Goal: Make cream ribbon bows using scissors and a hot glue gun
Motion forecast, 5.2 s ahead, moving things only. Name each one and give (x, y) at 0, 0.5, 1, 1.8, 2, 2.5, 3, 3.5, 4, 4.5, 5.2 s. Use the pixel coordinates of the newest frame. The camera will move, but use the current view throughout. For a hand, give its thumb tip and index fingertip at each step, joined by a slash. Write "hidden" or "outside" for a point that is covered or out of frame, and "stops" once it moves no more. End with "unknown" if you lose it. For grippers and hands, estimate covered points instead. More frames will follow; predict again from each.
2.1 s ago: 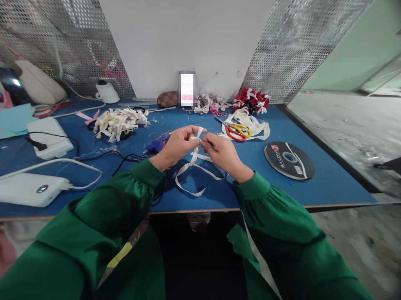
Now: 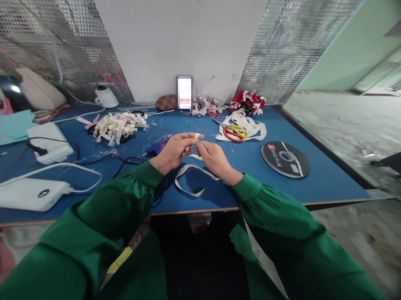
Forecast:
cream ribbon strip: (196, 147) (194, 144) (195, 144) (193, 143) (195, 146) (199, 144) (199, 145) (196, 144) (204, 146) (207, 146) (205, 142)
left hand: (200, 141)/(203, 138) (197, 135)/(202, 137) (198, 143)/(202, 137) (193, 128)/(198, 134) (193, 127)/(198, 136) (199, 140)/(203, 139) (200, 142)/(203, 140) (196, 132)/(202, 139) (202, 141)/(206, 141) stops
right hand: (198, 142)/(200, 155) (199, 141)/(198, 152) (199, 143)/(199, 153) (198, 165)/(207, 162) (206, 171)/(206, 169) (205, 139)/(204, 146) (198, 147)/(201, 157) (197, 144)/(199, 154) (199, 143)/(205, 151) (202, 140)/(207, 147) (205, 138)/(207, 144)

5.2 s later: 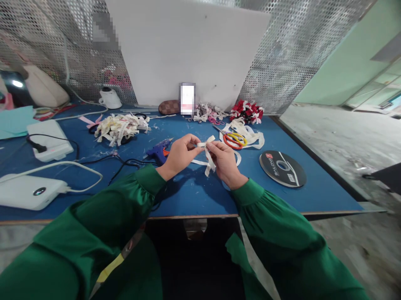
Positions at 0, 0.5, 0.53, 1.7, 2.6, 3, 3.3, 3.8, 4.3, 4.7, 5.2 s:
left hand: (204, 149)/(199, 145) (202, 147)/(199, 147) (201, 147)/(198, 147) (202, 141)/(201, 147) (208, 147)/(203, 155) (208, 148)/(203, 153) (202, 146)/(200, 149) (198, 149)/(199, 152) stops
right hand: (207, 144)/(208, 149) (207, 143)/(208, 144) (208, 143)/(208, 145) (213, 140)/(212, 141) (203, 153)/(209, 156) (204, 153)/(206, 157) (205, 147)/(208, 149) (203, 148)/(203, 148) (203, 149)/(204, 150) stops

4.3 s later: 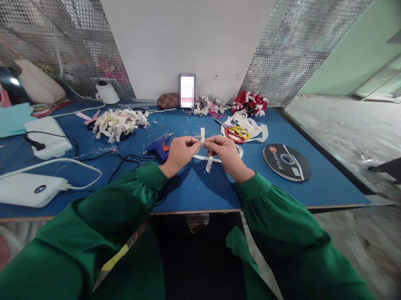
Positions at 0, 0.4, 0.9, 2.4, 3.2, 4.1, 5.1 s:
left hand: (199, 144)/(201, 147) (199, 145)/(201, 148) (199, 145)/(201, 147) (201, 147)/(201, 150) (208, 141)/(200, 150) (208, 146)/(203, 151) (205, 143)/(202, 149)

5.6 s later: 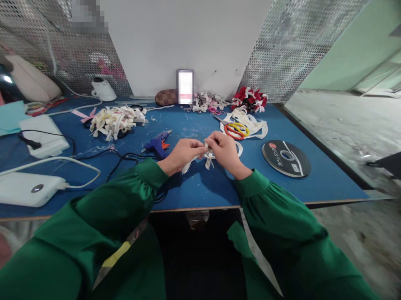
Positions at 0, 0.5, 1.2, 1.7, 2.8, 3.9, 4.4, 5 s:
left hand: (209, 150)/(204, 155) (210, 146)/(203, 152) (209, 144)/(204, 146) (204, 138)/(199, 143) (202, 141)/(204, 147) (201, 142)/(204, 147) (202, 143)/(202, 147) (202, 143)/(200, 147)

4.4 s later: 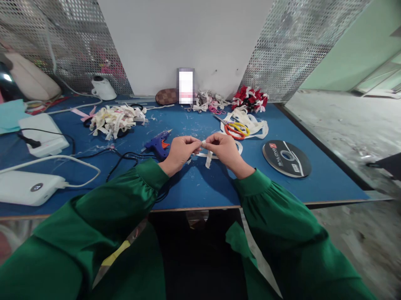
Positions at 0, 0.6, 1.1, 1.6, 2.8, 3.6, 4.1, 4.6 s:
left hand: (202, 143)/(202, 147) (202, 142)/(200, 147) (202, 143)/(201, 148) (202, 145)/(201, 149) (206, 144)/(201, 146) (207, 144)/(204, 145) (208, 145)/(201, 146) (210, 148)/(204, 149)

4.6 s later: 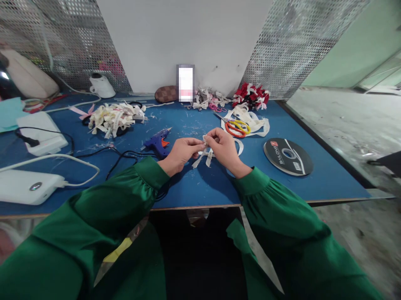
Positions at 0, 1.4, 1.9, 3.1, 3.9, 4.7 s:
cream ribbon strip: (206, 145) (204, 141) (207, 143) (202, 139) (204, 143) (193, 133)
left hand: (210, 146)/(205, 147) (209, 139)/(201, 146) (210, 142)/(200, 150) (203, 137)/(199, 140) (208, 142)/(200, 150) (199, 128)/(190, 139)
right hand: (206, 137)/(208, 141) (206, 136)/(207, 140) (210, 135)/(211, 139) (203, 135)/(209, 145) (205, 136)/(207, 142) (190, 121)/(193, 128)

